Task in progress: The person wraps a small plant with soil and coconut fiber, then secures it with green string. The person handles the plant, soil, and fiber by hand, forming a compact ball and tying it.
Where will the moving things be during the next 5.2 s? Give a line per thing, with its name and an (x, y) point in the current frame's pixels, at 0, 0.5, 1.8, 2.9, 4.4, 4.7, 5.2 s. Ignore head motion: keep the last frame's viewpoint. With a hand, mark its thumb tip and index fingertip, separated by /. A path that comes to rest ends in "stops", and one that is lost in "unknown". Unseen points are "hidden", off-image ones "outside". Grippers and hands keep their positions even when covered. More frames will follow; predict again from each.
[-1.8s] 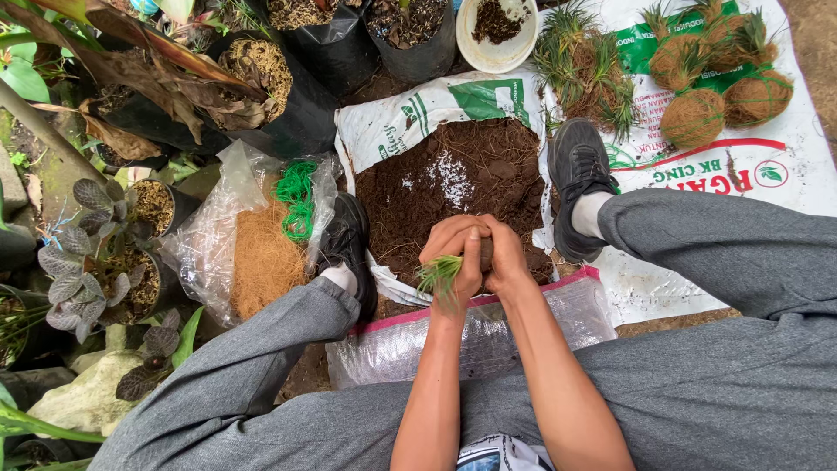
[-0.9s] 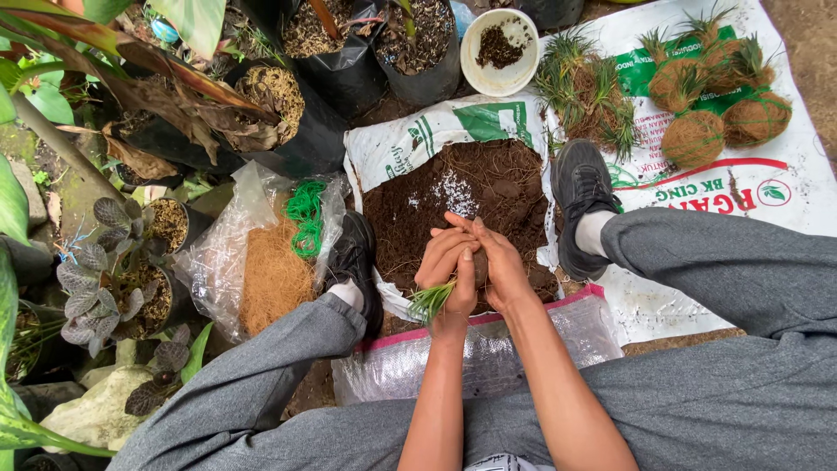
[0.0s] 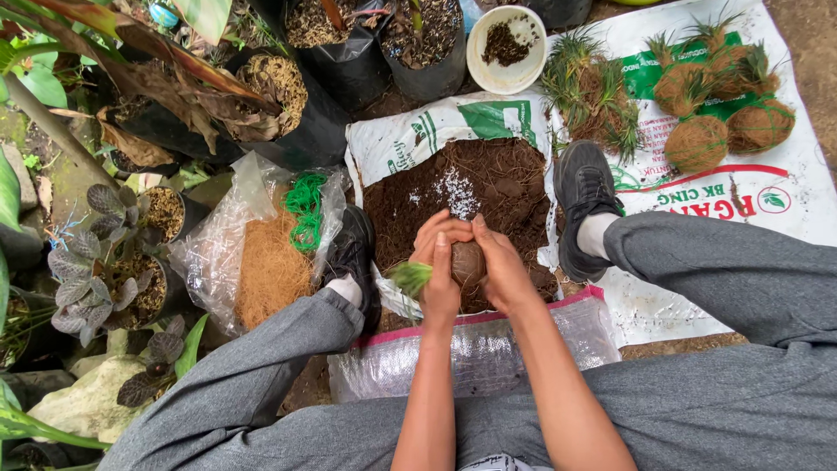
small spiky plant with soil ball: (460, 263) (461, 246) (458, 246) (455, 240) (460, 238) stops
left hand: (442, 234)/(469, 237) (455, 232)/(449, 211) (461, 235)/(456, 221) (421, 234)/(442, 220) (443, 237)/(450, 220) stops

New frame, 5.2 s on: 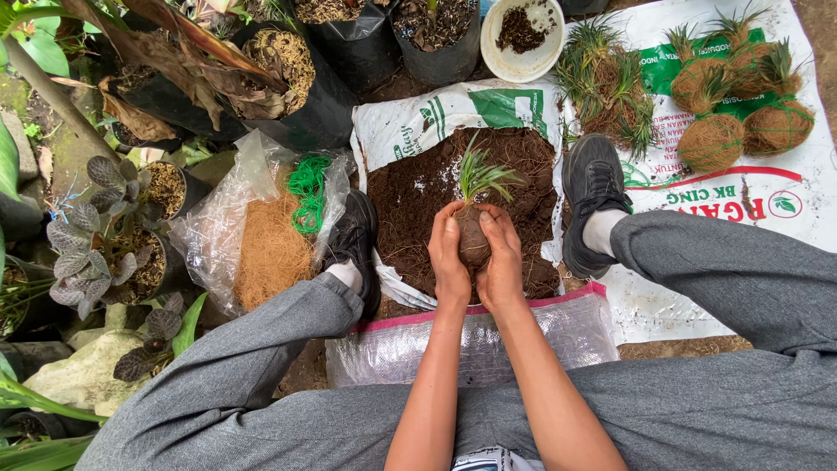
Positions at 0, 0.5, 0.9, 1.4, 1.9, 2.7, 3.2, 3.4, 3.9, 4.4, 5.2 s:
small spiky plant with soil ball: (471, 228) (472, 235) (467, 239) (466, 238) (464, 235) (480, 244) (480, 254) (478, 250) (469, 246) (470, 236) (464, 242)
left hand: (450, 222)/(462, 206) (446, 221)/(460, 205) (442, 224)/(453, 200) (435, 224)/(444, 199) (455, 224)/(453, 200) (455, 227)/(467, 207) (460, 230)/(474, 208) (447, 218)/(473, 202) (423, 216)/(451, 199) (449, 224)/(456, 199) (447, 226)/(455, 221)
right hand: (488, 219)/(480, 211) (484, 222)/(474, 214) (473, 230)/(469, 210) (471, 227)/(467, 216) (477, 229)/(468, 210) (490, 224)/(485, 208) (485, 220)/(481, 208) (500, 221)/(486, 217) (489, 217)/(472, 210) (484, 224)/(477, 201) (473, 223)/(469, 217)

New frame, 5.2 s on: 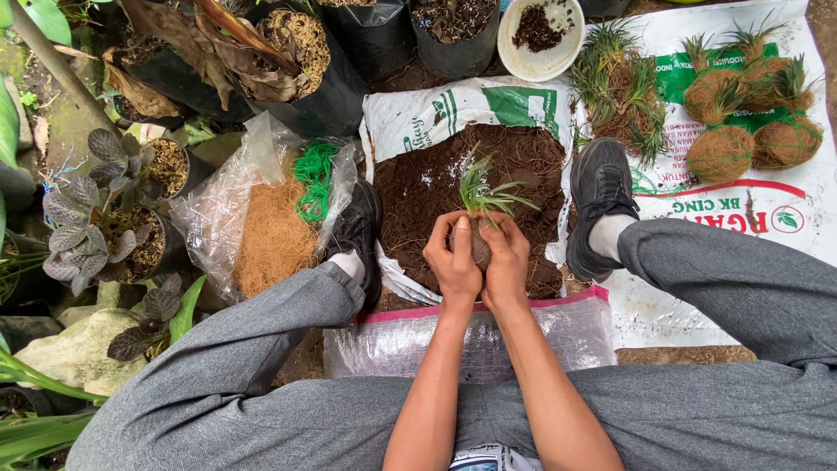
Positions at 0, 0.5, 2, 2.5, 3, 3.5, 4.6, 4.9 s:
small spiky plant with soil ball: (476, 238) (471, 238) (478, 237) (466, 206) (419, 199) (420, 184) (433, 185) (435, 226)
left hand: (461, 220)/(468, 216) (424, 221)/(461, 203) (485, 227)/(461, 189) (475, 195)/(470, 196) (431, 193)/(416, 187) (431, 181)/(415, 171) (436, 186)/(432, 181) (440, 230)/(439, 200)
right hand: (486, 220)/(481, 213) (493, 221)/(489, 214) (500, 211)/(500, 211) (502, 180)/(483, 187) (439, 239)/(454, 192) (460, 174)/(474, 151) (458, 174)/(459, 173) (461, 218)/(455, 200)

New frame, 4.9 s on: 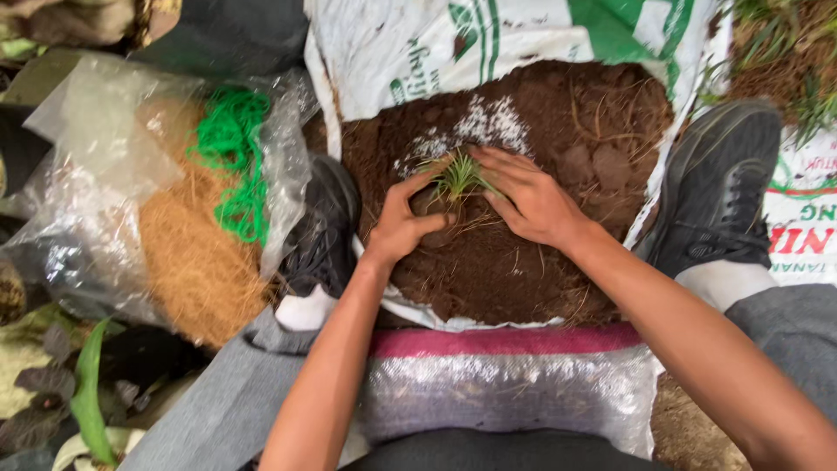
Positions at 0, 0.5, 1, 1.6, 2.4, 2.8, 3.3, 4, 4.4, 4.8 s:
small spiky plant with soil ball: (442, 208) (428, 179) (445, 189) (434, 157) (455, 163) (452, 167) (454, 179) (460, 191) (432, 184) (431, 163)
left hand: (450, 218)/(448, 160) (439, 179)/(425, 138) (451, 184)/(440, 138) (435, 151)/(430, 108) (453, 160)/(471, 128) (450, 158)/(463, 122) (451, 171)/(470, 136) (453, 183)/(476, 147) (424, 176)/(430, 136) (417, 151)/(418, 115)
right hand: (483, 198)/(475, 162) (462, 194)/(497, 112) (490, 182)/(507, 146) (472, 97)/(502, 74) (481, 118)/(497, 97) (479, 122)/(493, 102) (486, 132)/(493, 112) (490, 141)/(499, 121) (496, 151)/(527, 113) (462, 147)/(499, 79)

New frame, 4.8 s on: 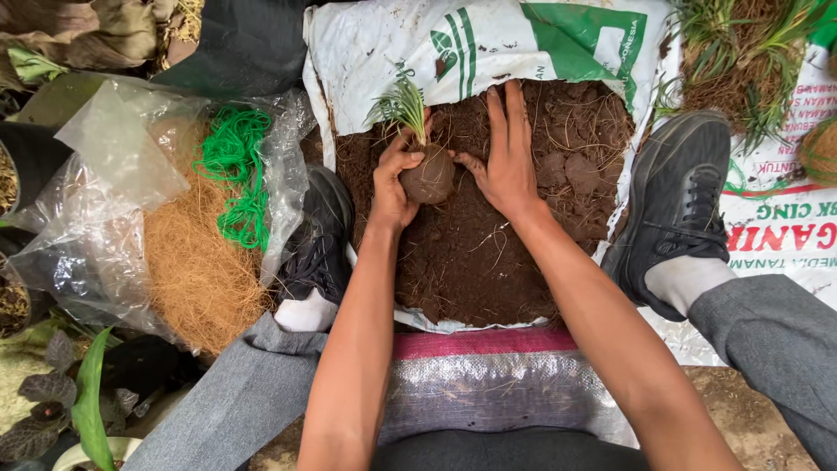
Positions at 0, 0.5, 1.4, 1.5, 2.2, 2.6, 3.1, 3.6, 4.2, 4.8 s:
small spiky plant with soil ball: (426, 169) (430, 201) (476, 315) (482, 318) (492, 294) (501, 305) (493, 302) (512, 329) (509, 312) (525, 289)
left hand: (414, 156)/(414, 125) (425, 185)/(437, 162) (469, 290)/(484, 279) (474, 296)/(488, 282) (487, 267)/(501, 260) (481, 264)/(516, 242) (463, 252)/(491, 241) (484, 269)/(519, 248) (490, 255)/(516, 253) (447, 253)/(505, 220)
right hand: (456, 155)/(490, 89) (461, 211)/(459, 167) (596, 244)/(557, 239) (600, 243)/(562, 240) (574, 250)/(551, 240) (534, 300)/(535, 298) (537, 329)/(522, 305) (536, 378)/(548, 347) (508, 334)/(515, 325) (585, 286)/(553, 260)

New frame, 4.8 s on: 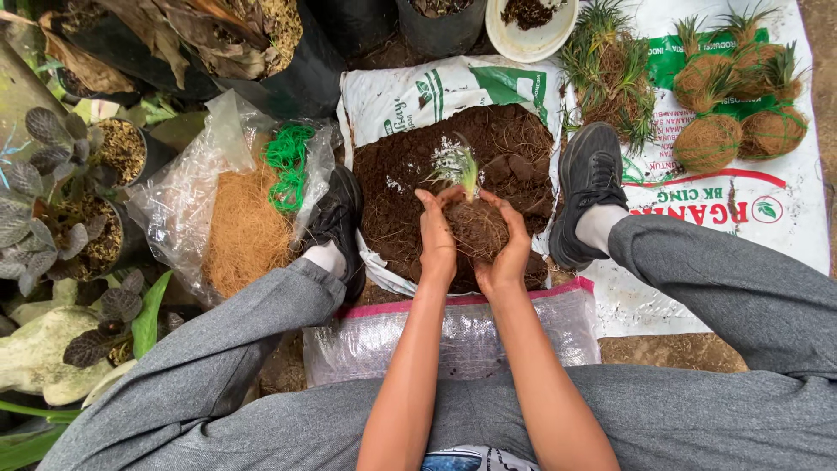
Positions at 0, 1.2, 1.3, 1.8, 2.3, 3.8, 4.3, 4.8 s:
left hand: (419, 191)/(462, 191) (452, 200)/(464, 196) (448, 196)/(462, 188) (433, 192)/(456, 193) (445, 188)/(463, 205) (449, 202)/(464, 193) (431, 208)/(450, 174) (461, 211)/(465, 194)
right hand: (509, 208)/(487, 196) (488, 205)/(477, 190) (489, 203)/(476, 189) (467, 216)/(466, 194) (490, 212)/(476, 199) (476, 208)/(474, 189) (490, 205)/(484, 185) (486, 206)/(483, 193)

